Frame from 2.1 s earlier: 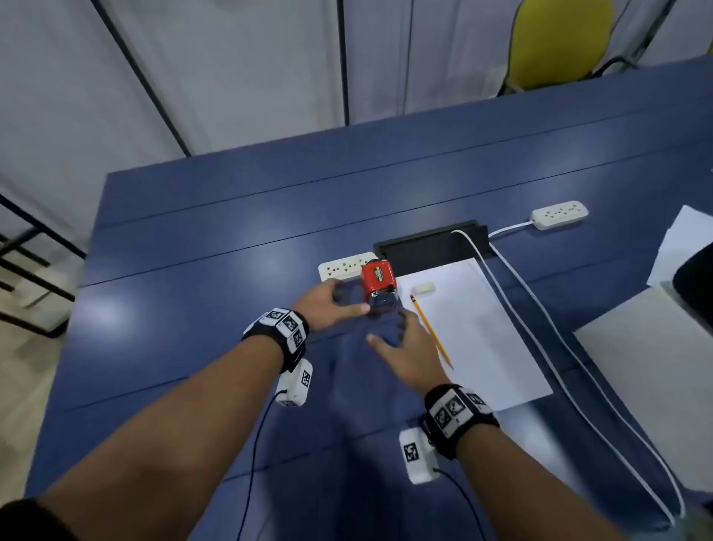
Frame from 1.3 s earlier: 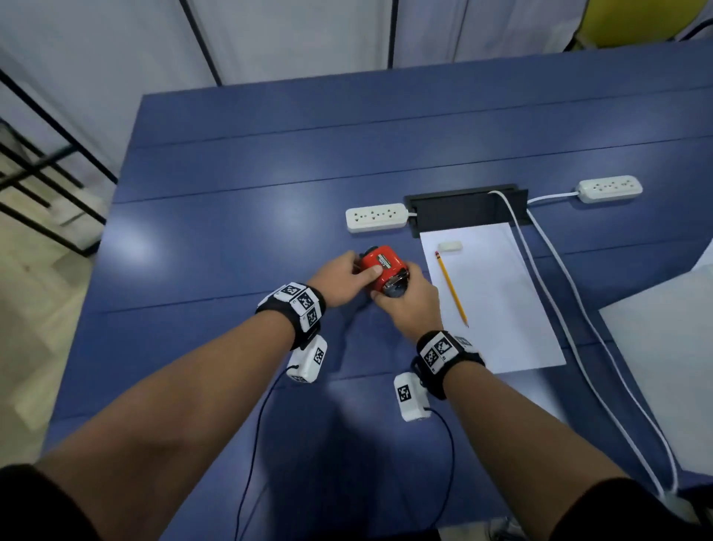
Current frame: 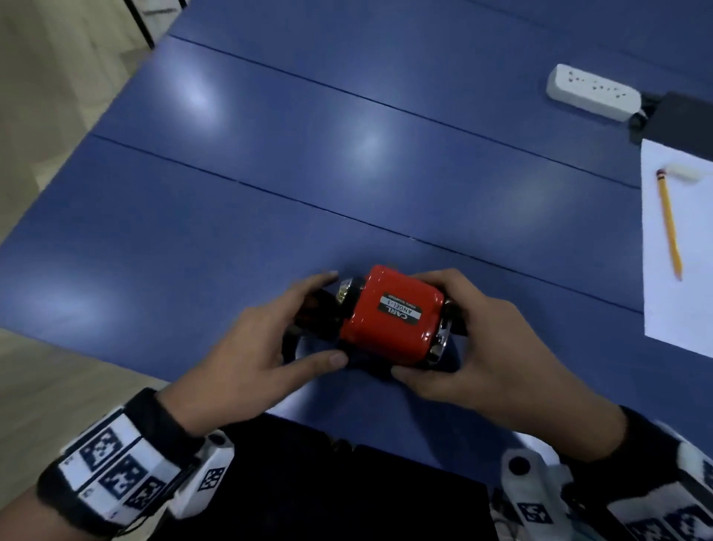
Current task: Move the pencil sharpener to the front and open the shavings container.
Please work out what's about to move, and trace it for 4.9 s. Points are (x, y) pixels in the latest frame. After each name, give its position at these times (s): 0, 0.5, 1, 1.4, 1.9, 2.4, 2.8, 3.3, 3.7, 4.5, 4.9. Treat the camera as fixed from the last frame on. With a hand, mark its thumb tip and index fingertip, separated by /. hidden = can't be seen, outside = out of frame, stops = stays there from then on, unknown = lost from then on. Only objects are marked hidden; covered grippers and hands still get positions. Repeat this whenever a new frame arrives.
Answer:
red hand-crank pencil sharpener: (393, 317) (395, 325) (398, 325) (400, 324) (397, 324) (388, 343) (397, 342) (397, 333) (399, 332) (400, 340) (399, 342)
left hand: (344, 358)/(336, 273) (346, 345)/(310, 336) (364, 368)/(356, 316) (361, 362)/(353, 313) (358, 357)/(356, 334) (376, 391)/(390, 251) (357, 365)/(421, 305) (346, 348)/(427, 296) (347, 345)/(427, 296) (346, 348)/(431, 306) (347, 350)/(431, 310)
right hand: (396, 380)/(403, 291) (399, 369)/(410, 313) (412, 363)/(411, 304) (413, 363)/(413, 304) (406, 365)/(409, 306) (395, 395)/(429, 293) (413, 420)/(461, 323) (370, 373)/(431, 348) (375, 383)/(433, 362) (369, 397)/(443, 350) (375, 388)/(433, 369)

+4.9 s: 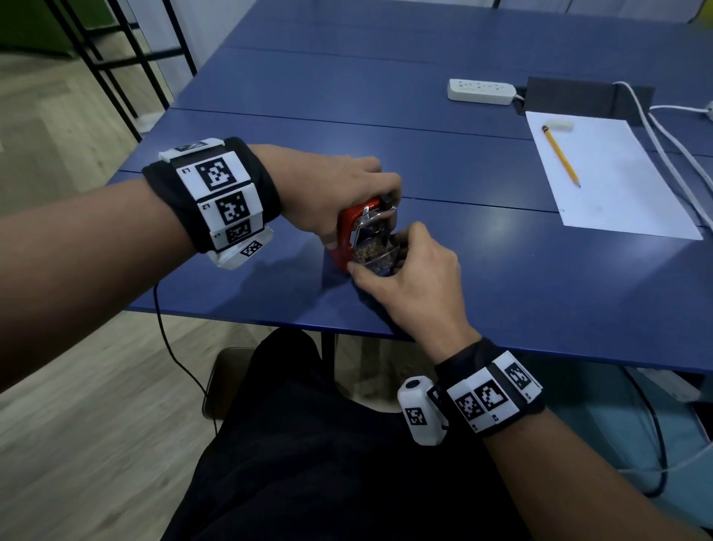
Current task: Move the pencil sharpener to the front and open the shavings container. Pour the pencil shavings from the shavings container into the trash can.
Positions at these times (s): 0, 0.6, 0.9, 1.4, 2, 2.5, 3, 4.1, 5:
red hand-crank pencil sharpener: (362, 234) (363, 231) (363, 233) (375, 212) (387, 192) stops
clear plastic shavings container: (377, 258) (376, 258) (379, 260) (412, 276) (415, 285) (360, 291) (296, 299) (215, 387) (251, 377)
left hand: (325, 250)/(381, 208) (325, 250)/(379, 207) (326, 252)/(380, 206) (355, 238)/(391, 180) (384, 218)/(377, 108) (334, 330)/(321, 245) (285, 327)/(278, 262) (198, 422)/(199, 356) (169, 346)/(170, 338)
right hand: (350, 263)/(393, 250) (344, 266)/(391, 244) (353, 264)/(395, 246) (393, 289)/(430, 262) (401, 310)/(439, 254) (360, 316)/(375, 261) (294, 328)/(309, 265) (237, 375)/(234, 383) (253, 378)/(267, 373)

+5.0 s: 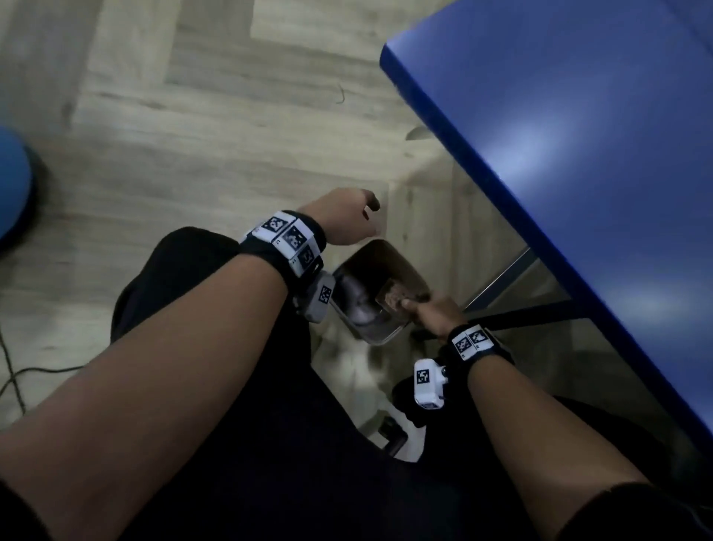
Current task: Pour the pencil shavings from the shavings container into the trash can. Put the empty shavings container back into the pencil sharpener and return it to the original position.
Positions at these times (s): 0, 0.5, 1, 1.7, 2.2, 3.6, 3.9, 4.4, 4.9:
clear plastic shavings container: (396, 297) (384, 289) (387, 286) (374, 287) (372, 284) (508, 381) outside outside outside
left hand: (381, 221)/(378, 206) (373, 212)/(373, 202) (376, 215)/(375, 198) (378, 213)/(377, 195) (381, 215)/(378, 197) (470, 423)/(502, 352) outside outside outside
right hand: (400, 303)/(410, 305) (382, 301)/(399, 290) (382, 303)/(400, 290) (382, 311)/(388, 289) (378, 310)/(385, 286) (539, 374)/(505, 384) outside outside outside

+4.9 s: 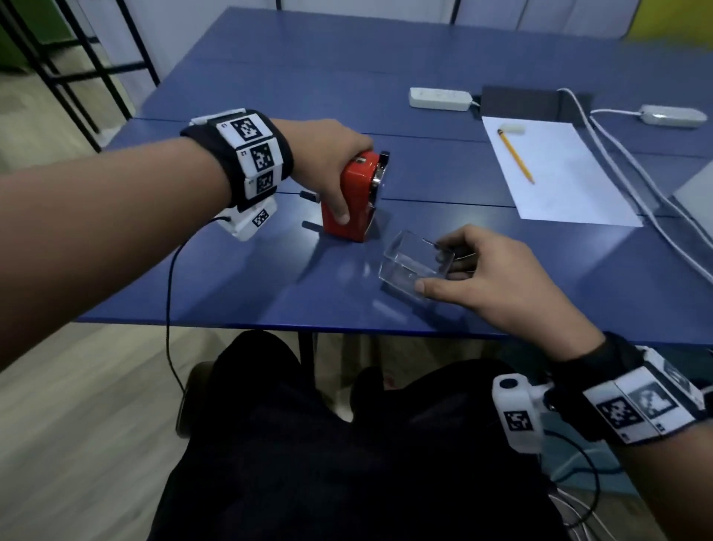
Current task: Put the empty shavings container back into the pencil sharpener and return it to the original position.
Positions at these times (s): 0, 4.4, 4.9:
red hand-crank pencil sharpener: (354, 194) (360, 252) (350, 240)
clear plastic shavings container: (414, 267) (371, 272) (369, 273)
left hand: (348, 224)/(359, 168) (316, 315)/(353, 261) (335, 279)/(335, 176)
right hand: (415, 288)/(436, 250) (369, 281)/(390, 257) (338, 281)/(392, 214)

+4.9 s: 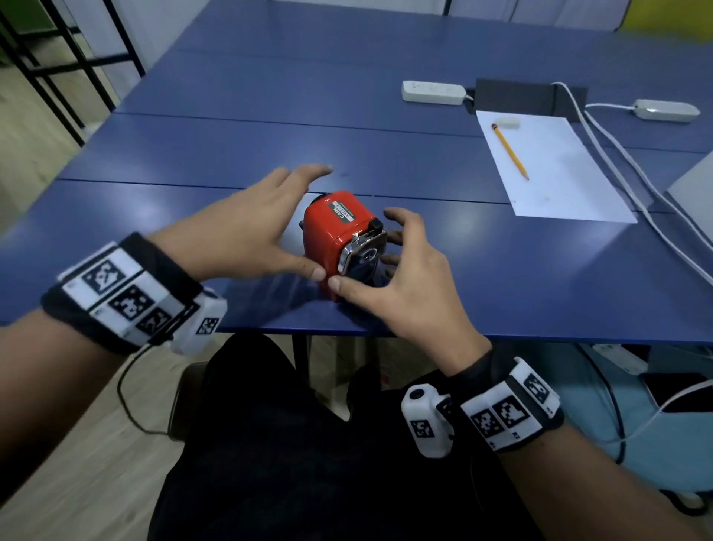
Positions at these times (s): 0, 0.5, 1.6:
red hand-crank pencil sharpener: (342, 241) (364, 218) (458, 92)
clear plastic shavings container: (362, 274) (380, 246) (455, 118)
left hand: (327, 281)/(326, 174) (329, 305)/(310, 246) (337, 303)/(310, 285)
right hand: (330, 283)/(386, 213) (346, 241)/(389, 190) (444, 98)/(487, 82)

